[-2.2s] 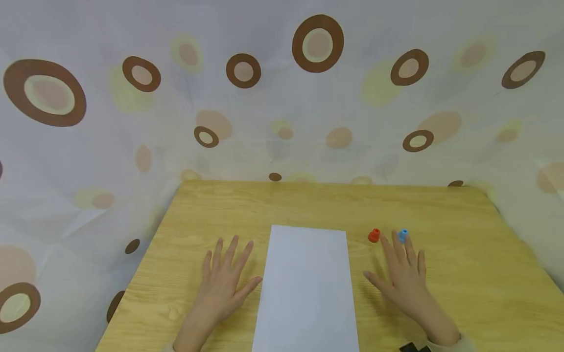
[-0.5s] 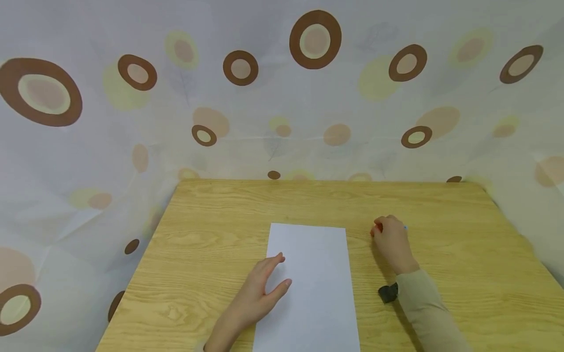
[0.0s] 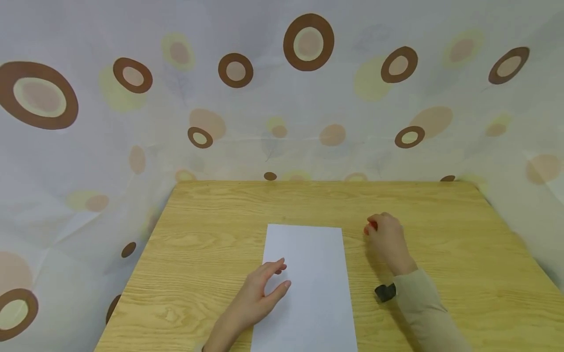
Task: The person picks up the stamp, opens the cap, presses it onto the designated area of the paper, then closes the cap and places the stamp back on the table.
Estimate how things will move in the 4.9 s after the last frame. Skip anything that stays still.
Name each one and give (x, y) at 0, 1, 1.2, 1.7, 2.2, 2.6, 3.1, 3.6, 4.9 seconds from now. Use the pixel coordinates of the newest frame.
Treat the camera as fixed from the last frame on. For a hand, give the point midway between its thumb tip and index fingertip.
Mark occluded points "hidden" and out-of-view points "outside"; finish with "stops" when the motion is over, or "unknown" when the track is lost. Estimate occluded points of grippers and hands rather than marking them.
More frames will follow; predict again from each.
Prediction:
red stamp: (373, 225) (343, 237) (334, 243) (312, 265) (302, 278) (300, 281) stops
red stamp cap: (368, 232) (337, 242) (329, 248) (306, 269) (296, 282) (293, 284) (291, 283) stops
left hand: (294, 268) (297, 267) (297, 265) (300, 270) (301, 276) (302, 279) stops
right hand: (371, 222) (344, 234) (334, 240) (312, 260) (303, 274) (300, 277) (300, 278) (301, 278) (299, 282)

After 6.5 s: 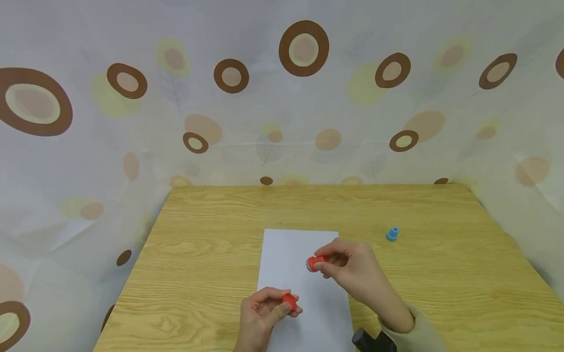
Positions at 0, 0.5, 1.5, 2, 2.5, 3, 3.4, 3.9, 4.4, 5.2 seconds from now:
red stamp: (316, 263) (309, 241) (286, 236) (283, 235) stops
red stamp cap: (290, 302) (295, 307) (295, 309) stops
left hand: (298, 293) (303, 300) (303, 305) (302, 310) stops
right hand: (319, 260) (313, 239) (288, 232) (287, 232) (288, 237) stops

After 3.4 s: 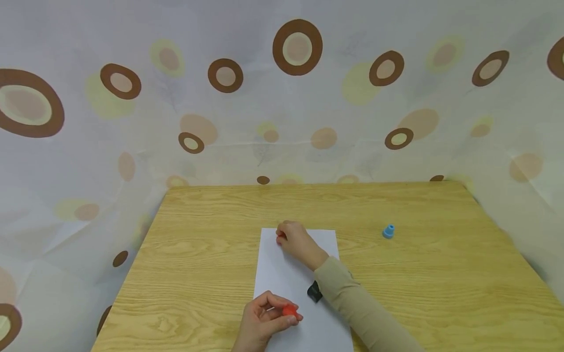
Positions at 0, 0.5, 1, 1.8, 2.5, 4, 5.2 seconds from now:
red stamp: (279, 238) (280, 237) (280, 238) (280, 238) (279, 238) (286, 233) (278, 283)
red stamp cap: (290, 312) (290, 310) (289, 311) (290, 311) (291, 313) (288, 304) (276, 295)
right hand: (285, 235) (285, 235) (285, 236) (285, 236) (285, 236) (289, 232) (283, 277)

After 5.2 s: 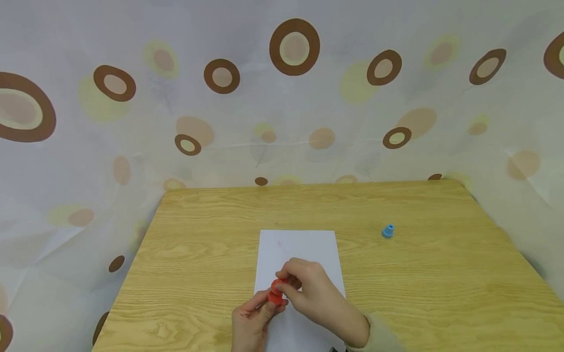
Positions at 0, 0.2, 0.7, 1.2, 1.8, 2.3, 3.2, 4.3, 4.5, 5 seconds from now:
red stamp: (278, 286) (277, 289) (276, 293) (277, 295) (278, 296) (277, 297) (247, 285) (204, 242) (204, 239) (204, 237)
red stamp cap: (276, 298) (275, 299) (273, 299) (273, 300) (273, 301) (273, 302) (248, 290) (206, 246) (206, 242) (208, 240)
left hand: (282, 290) (280, 289) (280, 288) (282, 290) (283, 291) (282, 291) (259, 282) (217, 239) stops
right hand: (283, 280) (282, 282) (280, 287) (281, 289) (281, 290) (280, 290) (284, 286) (298, 328) (300, 331) unknown

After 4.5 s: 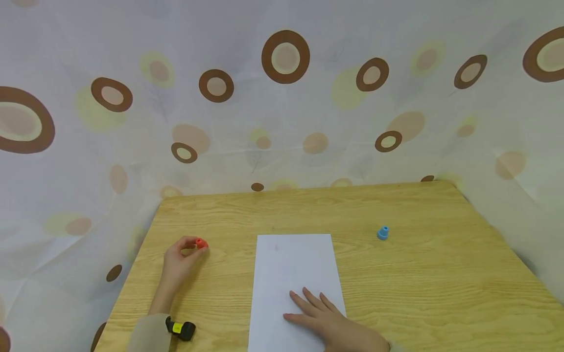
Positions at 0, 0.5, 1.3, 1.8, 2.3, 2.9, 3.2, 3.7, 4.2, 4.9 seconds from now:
blue stamp: (384, 231) (384, 231) (384, 231) (384, 231) (384, 231) (384, 231) (384, 231) (386, 230) (386, 228) (365, 237)
blue stamp cap: (382, 236) (382, 236) (382, 236) (382, 236) (382, 236) (382, 236) (382, 236) (381, 235) (380, 234) (359, 242)
left hand: (214, 242) (215, 241) (212, 245) (208, 242) (209, 244) (269, 295) (286, 307) (289, 308) (288, 308) (291, 303)

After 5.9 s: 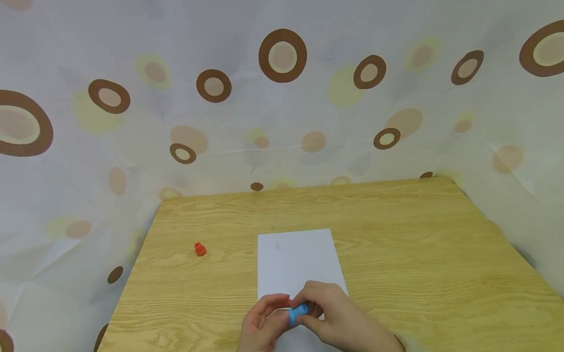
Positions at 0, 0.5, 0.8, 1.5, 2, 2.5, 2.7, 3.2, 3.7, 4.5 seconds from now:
blue stamp: (300, 311) (297, 311) (298, 310) (297, 314) (298, 309) (303, 282) (305, 252) (304, 232) (307, 239) (306, 241)
left hand: (296, 299) (297, 308) (296, 309) (297, 313) (298, 313) (294, 311) (298, 314) stops
right hand: (300, 309) (297, 308) (298, 309) (297, 314) (299, 308) (304, 280) (307, 250) (307, 229) (311, 235) (313, 238)

